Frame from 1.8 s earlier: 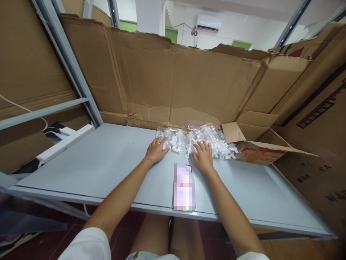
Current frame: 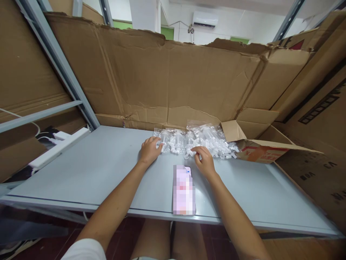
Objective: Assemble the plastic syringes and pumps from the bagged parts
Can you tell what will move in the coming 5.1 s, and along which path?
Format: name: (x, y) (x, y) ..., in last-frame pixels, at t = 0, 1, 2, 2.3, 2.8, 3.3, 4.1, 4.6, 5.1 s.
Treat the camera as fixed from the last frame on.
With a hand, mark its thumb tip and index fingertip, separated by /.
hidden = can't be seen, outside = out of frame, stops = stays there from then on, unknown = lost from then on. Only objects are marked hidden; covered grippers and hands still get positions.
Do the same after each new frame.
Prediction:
clear plastic bag: (175, 142) (175, 142) (175, 142) (175, 142) (175, 142) (171, 139) (179, 151) (187, 149) (177, 155)
clear syringe with white plunger: hidden hidden hidden hidden hidden (172, 139) (178, 150) (188, 146) (177, 152)
left hand: (161, 144)/(161, 140) (166, 151)/(170, 151) (166, 152)/(168, 153) (166, 152)/(168, 153) (166, 152)/(168, 153) (166, 143)/(166, 144) (182, 183)/(188, 186) (177, 153)/(176, 138) (175, 177)/(181, 142)
right hand: (199, 155)/(191, 152) (195, 154)/(189, 152) (185, 166)/(180, 161) (187, 166)/(181, 161) (188, 164)/(183, 160) (186, 159)/(185, 148) (191, 151)/(187, 159) (193, 151)/(195, 139) (175, 185)/(181, 150)

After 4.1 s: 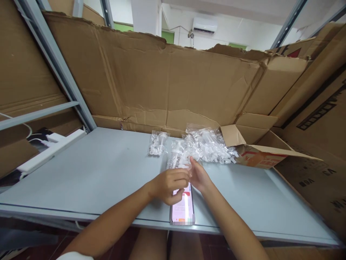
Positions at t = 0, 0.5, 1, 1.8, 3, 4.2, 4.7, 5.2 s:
clear plastic bag: (178, 156) (186, 154) (176, 161) (177, 157) (182, 146) (176, 145) (180, 147) (181, 152)
clear syringe with white plunger: (177, 155) (187, 151) (176, 157) (177, 155) (183, 141) (181, 142) (182, 143) (179, 148)
left hand: (181, 191)/(187, 194) (176, 159)/(176, 143) (173, 185)/(180, 147) (171, 155)/(173, 145) (176, 156)/(171, 143) (151, 141)/(150, 142) (165, 149)/(167, 141) (164, 150)/(164, 146)
right hand: (190, 156)/(187, 164) (193, 157)/(194, 144) (174, 192)/(180, 155) (178, 178)/(187, 149) (198, 156)/(196, 150) (199, 155)/(199, 152) (203, 154)/(202, 147) (203, 155)/(200, 147)

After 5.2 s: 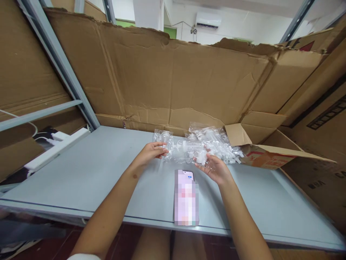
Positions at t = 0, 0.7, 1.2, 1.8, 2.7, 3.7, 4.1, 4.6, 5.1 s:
clear plastic bag: (184, 152) (185, 151) (187, 152) (190, 152) (202, 131) (200, 132) (196, 134) (206, 144) (209, 144)
clear syringe with white plunger: (183, 147) (182, 146) (181, 151) (181, 154) (158, 167) (164, 168) (158, 170) stops
bunch of small white plastic caps: (201, 157) (204, 157) (203, 159) (206, 158) (225, 149) (221, 150) (217, 150) (211, 155) (212, 153)
left hand: (167, 149)/(167, 145) (163, 147)/(167, 144) (170, 158)/(170, 154) (169, 160)/(169, 158) (153, 170)/(149, 175) (161, 175)/(160, 170) (164, 144)/(165, 145) (172, 142)/(167, 133) (170, 143)/(170, 141)
right hand: (207, 155)/(204, 147) (210, 154)/(206, 145) (208, 155)/(203, 146) (211, 155)/(206, 144) (232, 149)/(231, 139) (227, 150)/(226, 140) (225, 150)/(223, 139) (220, 153)/(216, 141) (223, 153)/(220, 147)

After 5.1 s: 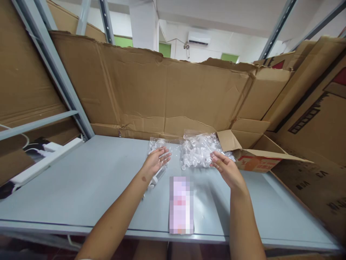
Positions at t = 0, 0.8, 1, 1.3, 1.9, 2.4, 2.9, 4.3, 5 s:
clear plastic bag: (201, 150) (209, 146) (204, 141) (203, 133) (220, 129) (237, 138) (243, 141) (204, 154) (193, 175)
bunch of small white plastic caps: (204, 158) (183, 164) (183, 165) (181, 164) (177, 167) (179, 153) (185, 164) (181, 167) (181, 167)
left hand: (165, 151)/(165, 148) (172, 155)/(177, 156) (174, 157)/(180, 160) (178, 159)/(183, 162) (181, 159)/(180, 158) (184, 158)/(182, 153) (185, 167)/(186, 164) (182, 163)/(183, 162) (178, 160)/(176, 168)
right hand: (215, 158)/(212, 152) (201, 155)/(207, 143) (199, 154)/(206, 144) (196, 152)/(197, 141) (205, 151)/(206, 139) (223, 152)/(224, 142) (229, 153)/(229, 144) (215, 152)/(210, 146) (204, 158)/(200, 153)

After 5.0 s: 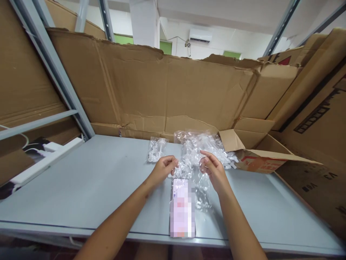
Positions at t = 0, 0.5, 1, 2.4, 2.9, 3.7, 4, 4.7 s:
clear plastic bag: (195, 177) (180, 202) (181, 208) (181, 177) (178, 153) (183, 139) (184, 133) (181, 131)
left hand: (179, 161)/(177, 169) (174, 154)/(173, 160) (171, 153)/(171, 157) (165, 149)/(167, 153) (166, 150)/(167, 155) (171, 155)/(170, 161) (171, 155)/(170, 160) (165, 150)/(164, 156)
right hand: (206, 158)/(202, 153) (198, 160)/(193, 162) (200, 159)/(197, 163) (194, 165)/(195, 169) (194, 164)/(194, 168) (196, 160)/(192, 164) (200, 159)/(198, 168) (198, 160)/(195, 161)

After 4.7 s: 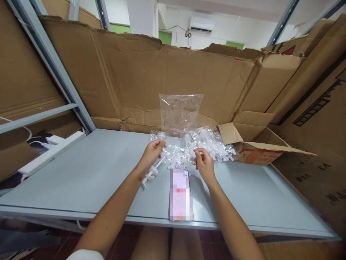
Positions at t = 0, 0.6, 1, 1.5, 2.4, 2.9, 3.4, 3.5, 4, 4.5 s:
clear plastic bag: (181, 123) (127, 146) (129, 147) (124, 149) stops
clear syringe with white plunger: (155, 171) (155, 171) (155, 171) (157, 165) (206, 144) (189, 155) (193, 148) (193, 138) (191, 152) (192, 154)
left hand: (165, 142)/(164, 147) (111, 154)/(105, 161) (124, 152)/(122, 149) (162, 165)/(161, 154) (185, 148)/(187, 144) (181, 154)/(185, 150) (173, 148)/(171, 156) (170, 146)/(170, 155) (184, 162)/(183, 158) (185, 160)/(179, 169)
right hand: (197, 151)/(194, 153) (192, 155)/(190, 159) (192, 156)/(190, 159) (189, 158)/(187, 158) (211, 151)/(201, 143) (194, 162)/(191, 149) (200, 158)/(201, 150) (205, 157)/(206, 151) (192, 156)/(188, 159) (192, 157)/(191, 160)

